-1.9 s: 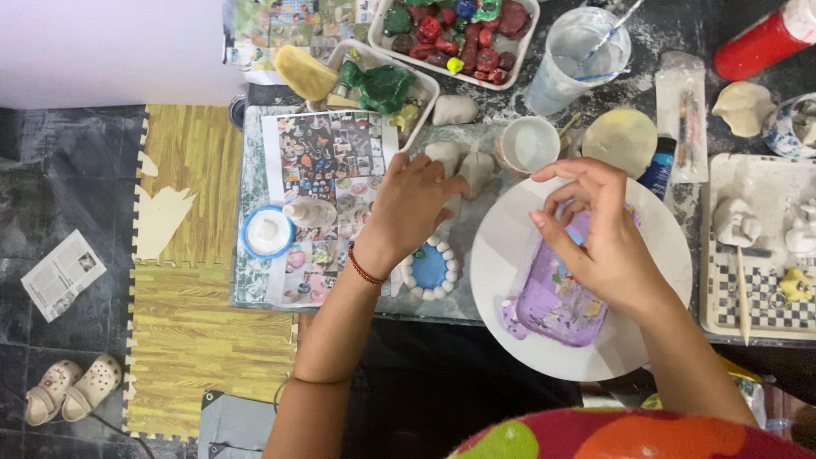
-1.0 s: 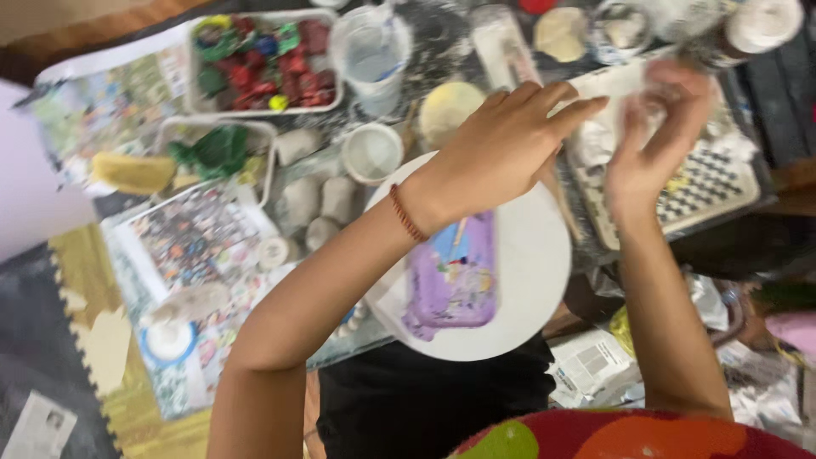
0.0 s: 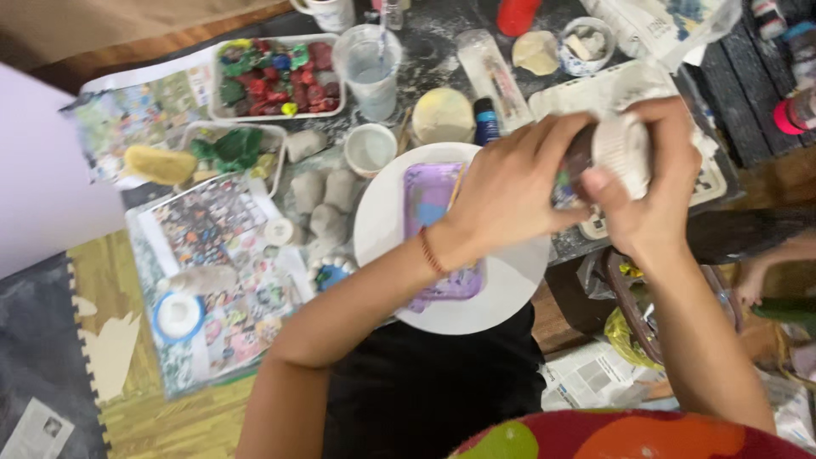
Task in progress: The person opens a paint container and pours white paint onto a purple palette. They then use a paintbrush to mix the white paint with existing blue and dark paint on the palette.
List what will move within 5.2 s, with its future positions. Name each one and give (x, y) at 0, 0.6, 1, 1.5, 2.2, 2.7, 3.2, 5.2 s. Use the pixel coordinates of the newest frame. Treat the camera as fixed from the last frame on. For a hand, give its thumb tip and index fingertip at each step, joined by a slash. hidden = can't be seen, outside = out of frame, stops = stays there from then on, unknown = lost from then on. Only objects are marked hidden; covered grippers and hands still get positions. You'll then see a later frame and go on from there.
brown paint jar: (580, 166) (422, 372) (459, 355) (434, 378) (442, 367) (443, 359) (420, 339) (373, 239)
white jar lid: (622, 156) (485, 359) (492, 350) (486, 373) (481, 368) (477, 362) (530, 301) hidden
white round jar seal: hidden hidden hidden hidden hidden hidden (446, 349) (360, 234)
left hand: (584, 211)/(586, 118) (437, 406)/(479, 344) (460, 392)/(472, 324) (444, 406)/(481, 358) (436, 408)/(466, 345) (438, 398)/(457, 335) (428, 374)/(449, 297) (293, 162)/(306, 129)
right hand: (591, 170)/(632, 133) (521, 375)/(468, 343) (481, 374)/(491, 304) (503, 407)/(462, 348) (492, 407)/(473, 342) (476, 422)/(473, 328) (509, 346)/(546, 284) unknown

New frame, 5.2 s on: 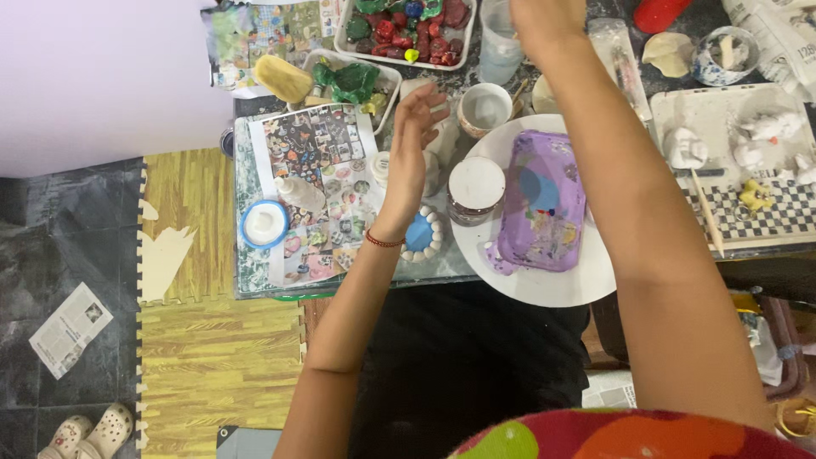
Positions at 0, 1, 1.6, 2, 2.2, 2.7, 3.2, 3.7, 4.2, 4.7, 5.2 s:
yellow paintbrush: hidden (510, 22) (519, 24) (534, 17) (550, 3) outside hidden hidden hidden hidden outside
clear plastic water cup: (500, 41) (500, 41) (500, 41) (512, 26) (515, 26) (559, 3) (640, 100) (749, 146) (736, 265) (724, 255) (734, 263)
left hand: (417, 114)/(432, 88) (411, 133)/(417, 104) (452, 88)/(449, 58) (519, 40)/outside (525, 51)/outside (543, 46)/outside (605, 162)/(692, 11) (702, 203)/outside (702, 291)/(752, 213) (690, 287)/(745, 205) (696, 287)/(758, 219)

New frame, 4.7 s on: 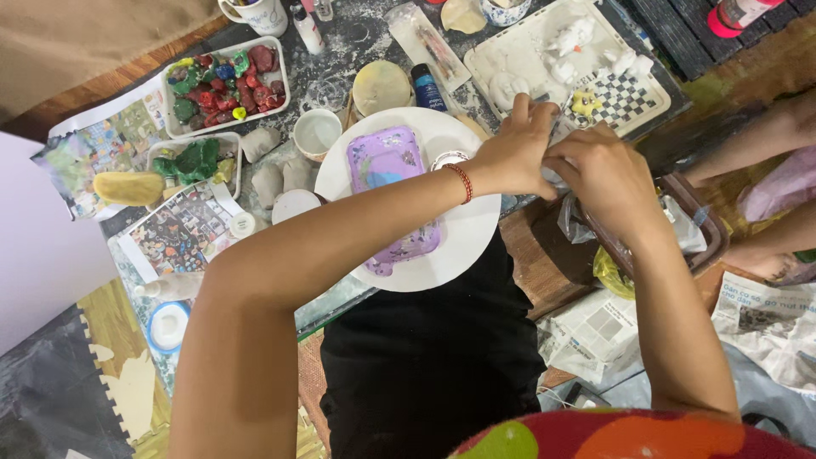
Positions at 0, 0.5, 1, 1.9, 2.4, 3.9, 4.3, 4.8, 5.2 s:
yellow paintbrush: hidden (598, 139) (603, 150) (611, 168) (625, 159) (528, 140) (517, 156) (508, 132) (560, 173)
clear plastic water cup: (558, 159) (567, 162) (561, 167) (567, 164) (541, 165) stops
left hand: (549, 199)/(552, 109) (551, 198)/(564, 117) (540, 201)/(568, 123) (550, 216)/(572, 115) (530, 134)/(542, 66) (372, 97)/(366, 80) (350, 65)/(348, 29) (357, 88)/(349, 88) (450, 156)/(426, 151)
right hand: (558, 160)/(556, 156) (643, 126)/(632, 132) (562, 168)/(557, 159) (638, 168)/(647, 168) (665, 173)/(673, 178) (546, 166)/(555, 170) (529, 166)/(544, 171) (542, 163)/(535, 145) (613, 214)/(602, 203)

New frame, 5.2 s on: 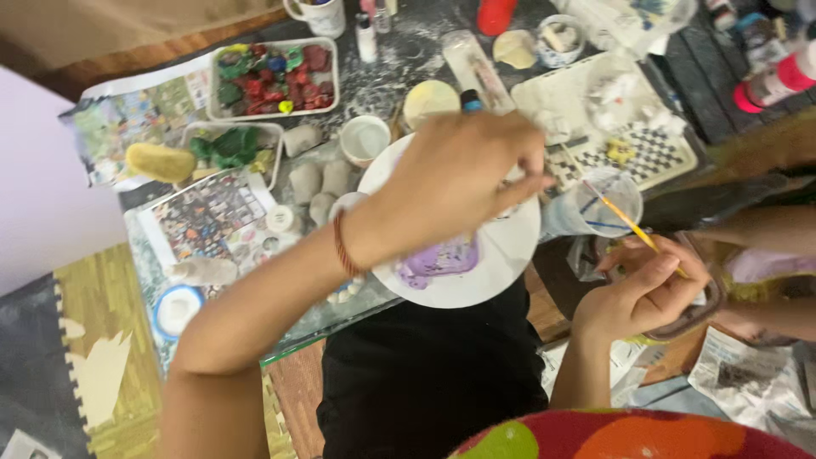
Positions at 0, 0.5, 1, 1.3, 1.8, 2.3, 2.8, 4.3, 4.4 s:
yellow paintbrush: (621, 215) (679, 248) (712, 117) (629, 38) outside outside outside (455, 319) (454, 320)
white tissue: hidden hidden hidden hidden hidden outside outside (470, 313) (468, 319)
left hand: (542, 184)/(517, 176) (575, 267)/(589, 256) (694, 147)/(700, 153) (628, 53)/(645, 65) outside outside outside (437, 360)/(462, 327) (433, 361)/(458, 331)
right hand: (672, 262)/(658, 250) (698, 264)/(699, 266) (705, 185)/(710, 187) (693, 65)/(695, 66) (679, 23)/(688, 18) (671, 39)/(673, 33) (648, 54)/(654, 28) (463, 306)/(463, 288) (455, 318)/(454, 296)

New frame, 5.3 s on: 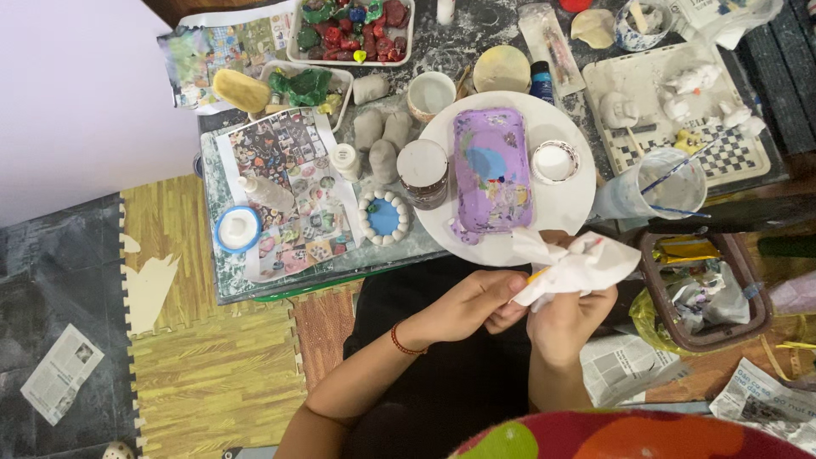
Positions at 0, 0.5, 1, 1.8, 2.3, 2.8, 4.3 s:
yellow paintbrush: (535, 275) (506, 237) (513, 263) (523, 266) (477, 224) (498, 247) (534, 224)
white tissue: (576, 265) (613, 237) (547, 243) (647, 234) (515, 274) (502, 271) (549, 267)
left hand: (511, 273)/(504, 312) (490, 263)/(508, 266) (501, 282)/(505, 290) (510, 284)/(507, 281) (472, 250)/(488, 262) (481, 265)/(487, 255) (405, 187)/(409, 169)
right hand: (565, 261)/(564, 249) (609, 230)/(616, 217) (550, 255)/(562, 232) (632, 223)/(632, 200) (509, 271)/(502, 237) (483, 259)/(481, 249) (533, 250)/(547, 241)

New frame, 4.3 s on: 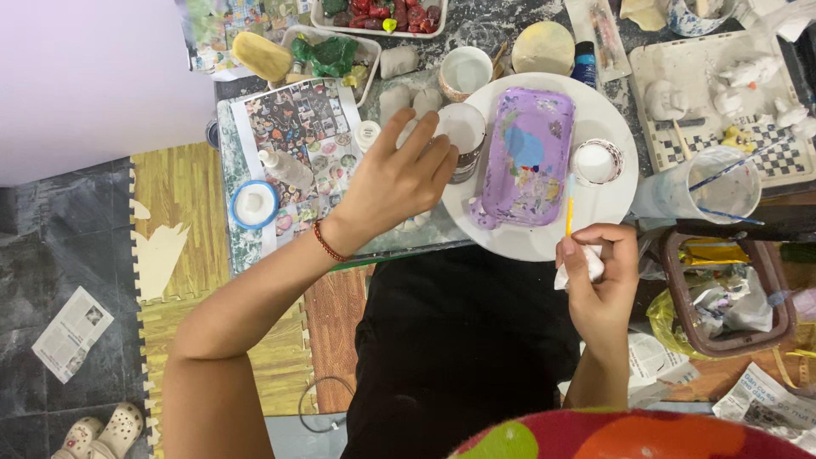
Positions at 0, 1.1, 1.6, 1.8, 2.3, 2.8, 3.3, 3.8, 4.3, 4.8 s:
yellow paintbrush: (570, 217) (552, 180) (536, 157) (537, 158) (533, 155) (546, 156) (606, 191) (592, 199) (598, 184) (592, 188)
white tissue: (581, 264) (550, 207) (533, 187) (534, 186) (530, 187) (543, 197) (593, 224) (580, 229) (577, 241) (562, 237)
left hand: (437, 166)/(443, 146) (450, 110)/(451, 103) (453, 107)/(452, 98) (454, 107)/(453, 99) (452, 108)/(451, 99) (452, 116)/(452, 108) (454, 160)/(458, 145) (458, 181)/(466, 174) (506, 236)/(513, 225) (542, 254)/(531, 236)
right hand: (566, 245)/(583, 237) (563, 184)/(562, 174) (541, 162)/(549, 159) (541, 161)/(549, 161) (547, 158)/(551, 159) (576, 157)/(565, 162) (628, 192)/(625, 196) (614, 200)/(611, 204) (626, 205)/(604, 204) (618, 210)/(593, 205)

